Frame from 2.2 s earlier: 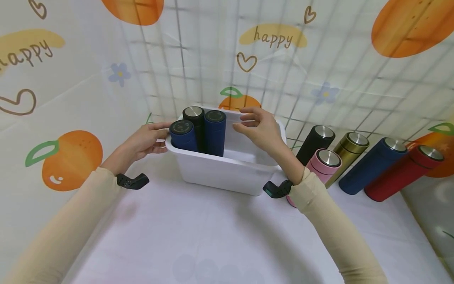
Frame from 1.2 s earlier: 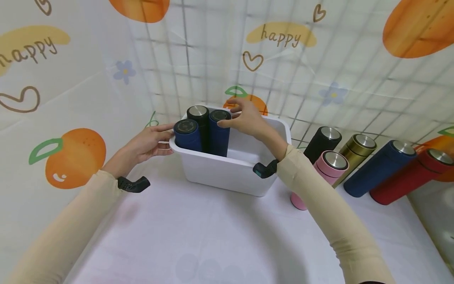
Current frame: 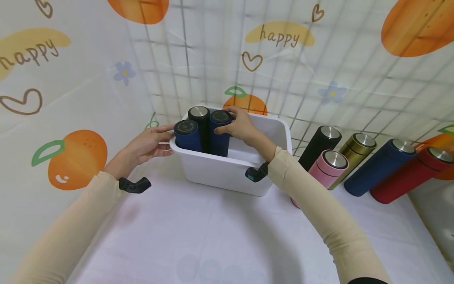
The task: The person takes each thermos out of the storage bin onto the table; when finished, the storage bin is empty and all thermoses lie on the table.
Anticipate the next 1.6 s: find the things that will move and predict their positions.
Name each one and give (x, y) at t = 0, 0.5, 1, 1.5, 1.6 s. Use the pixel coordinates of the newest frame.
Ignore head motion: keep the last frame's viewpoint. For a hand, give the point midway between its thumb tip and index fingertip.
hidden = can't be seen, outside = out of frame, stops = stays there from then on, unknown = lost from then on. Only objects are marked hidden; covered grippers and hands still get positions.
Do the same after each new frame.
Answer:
dark blue thermos with black top: (219, 133) (226, 131) (237, 125) (248, 120) (252, 119)
right hand: (216, 121) (224, 114) (237, 103) (249, 95) (254, 93)

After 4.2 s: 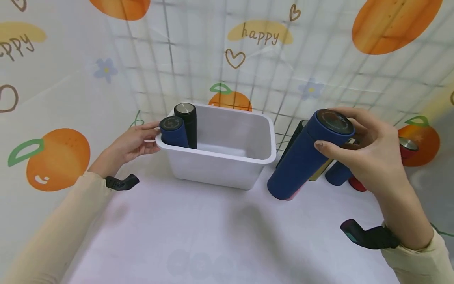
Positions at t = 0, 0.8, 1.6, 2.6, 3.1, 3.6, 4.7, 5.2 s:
dark blue thermos with black top: (307, 155) (331, 179) (341, 179) (332, 169) (330, 167) (329, 175) stops
right hand: (320, 127) (345, 160) (357, 161) (345, 155) (342, 155) (355, 154) (331, 159) (309, 146)

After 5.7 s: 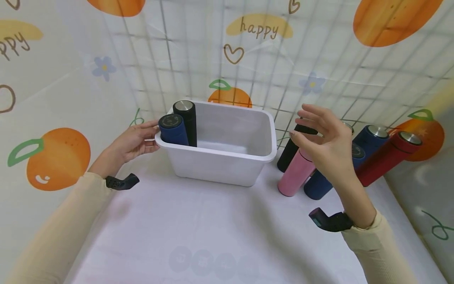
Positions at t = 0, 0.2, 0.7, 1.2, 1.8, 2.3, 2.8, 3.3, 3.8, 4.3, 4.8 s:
right hand: (295, 120) (288, 113) (273, 109) (259, 103) (236, 100) (221, 97) (208, 95) (201, 96) (189, 98) (182, 104) (180, 110)

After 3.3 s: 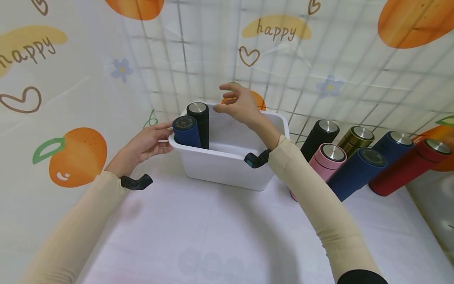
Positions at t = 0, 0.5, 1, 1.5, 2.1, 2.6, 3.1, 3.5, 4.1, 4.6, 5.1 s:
black thermos with silver top: (200, 124) (200, 124) (200, 124) (200, 125) (202, 125) (202, 126) (204, 125) (208, 123) (221, 120) (226, 114) (232, 106)
right hand: (215, 98) (203, 100) (196, 106) (194, 112) (196, 115) (196, 115) (199, 112) (204, 106) (217, 98) (223, 91) (229, 82)

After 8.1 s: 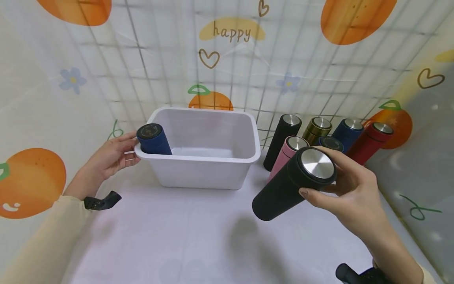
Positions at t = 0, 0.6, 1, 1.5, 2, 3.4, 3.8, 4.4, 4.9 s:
black thermos with silver top: (292, 185) (309, 193) (323, 193) (339, 192) (357, 191) (355, 171) (351, 168) (350, 166) (346, 166)
right hand: (304, 170) (325, 182) (337, 184) (356, 180) (371, 175) (364, 152) (360, 150) stops

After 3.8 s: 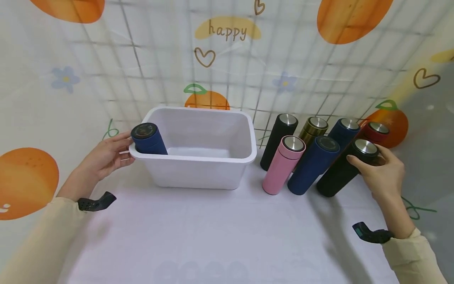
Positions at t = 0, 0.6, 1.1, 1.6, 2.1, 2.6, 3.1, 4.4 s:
right hand: (357, 149) (357, 149) (354, 150) (359, 154) (367, 163) (365, 167) (354, 169) (295, 159)

